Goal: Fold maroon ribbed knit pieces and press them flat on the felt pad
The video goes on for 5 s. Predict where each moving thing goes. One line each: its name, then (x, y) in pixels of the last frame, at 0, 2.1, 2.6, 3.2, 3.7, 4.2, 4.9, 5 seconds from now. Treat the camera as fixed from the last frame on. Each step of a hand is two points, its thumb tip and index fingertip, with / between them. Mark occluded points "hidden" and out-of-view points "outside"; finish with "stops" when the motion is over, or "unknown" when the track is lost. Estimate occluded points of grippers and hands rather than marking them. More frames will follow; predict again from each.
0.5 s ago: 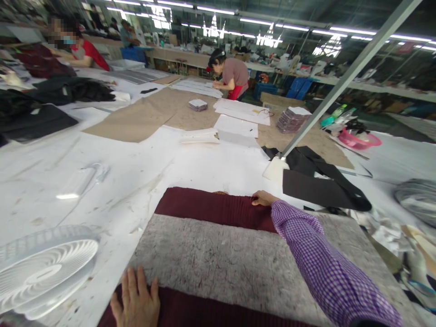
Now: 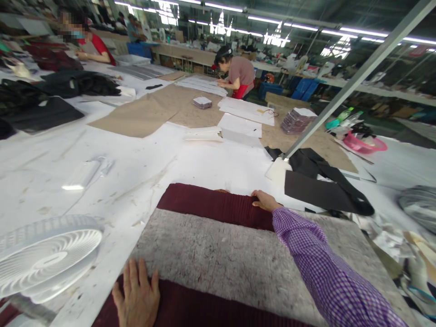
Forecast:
right hand: (252, 202)/(251, 196) (256, 203)/(258, 203) (256, 203)/(258, 203) (256, 202)/(258, 202) (254, 201)/(256, 201) (255, 203)/(257, 202) (257, 201)/(258, 197) (257, 200)/(259, 197)

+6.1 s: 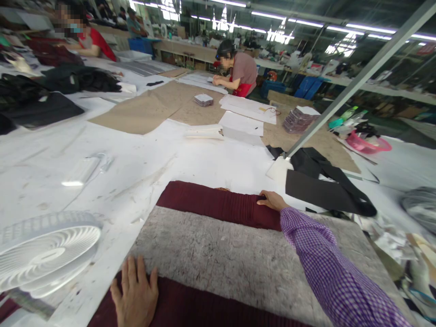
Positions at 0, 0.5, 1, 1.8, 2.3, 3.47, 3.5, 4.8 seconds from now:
right hand: (259, 200)/(261, 198) (259, 200)/(260, 197) (254, 201)/(250, 194) stops

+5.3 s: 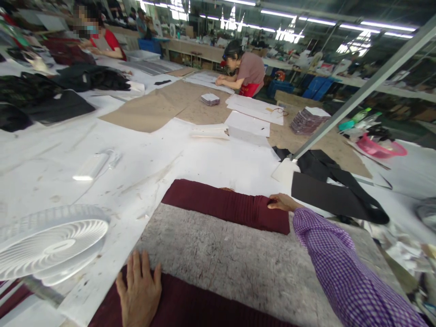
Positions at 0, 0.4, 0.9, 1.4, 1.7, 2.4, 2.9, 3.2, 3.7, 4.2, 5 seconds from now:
right hand: (269, 206)/(271, 204) (269, 206)/(271, 205) (268, 205)/(261, 196) (263, 205)/(258, 198) (267, 204)/(268, 201) (273, 207)/(275, 206) (272, 206)/(267, 196) (271, 206)/(260, 199) (267, 206)/(261, 199) unknown

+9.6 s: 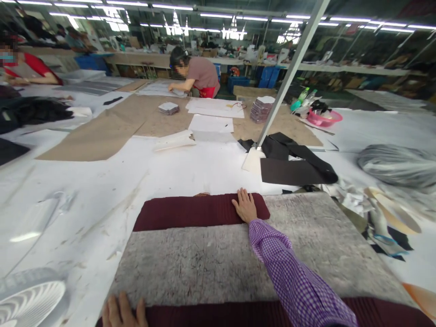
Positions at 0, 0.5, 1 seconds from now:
right hand: (235, 200)/(239, 190) (253, 204)/(257, 195) (163, 259)/(169, 247)

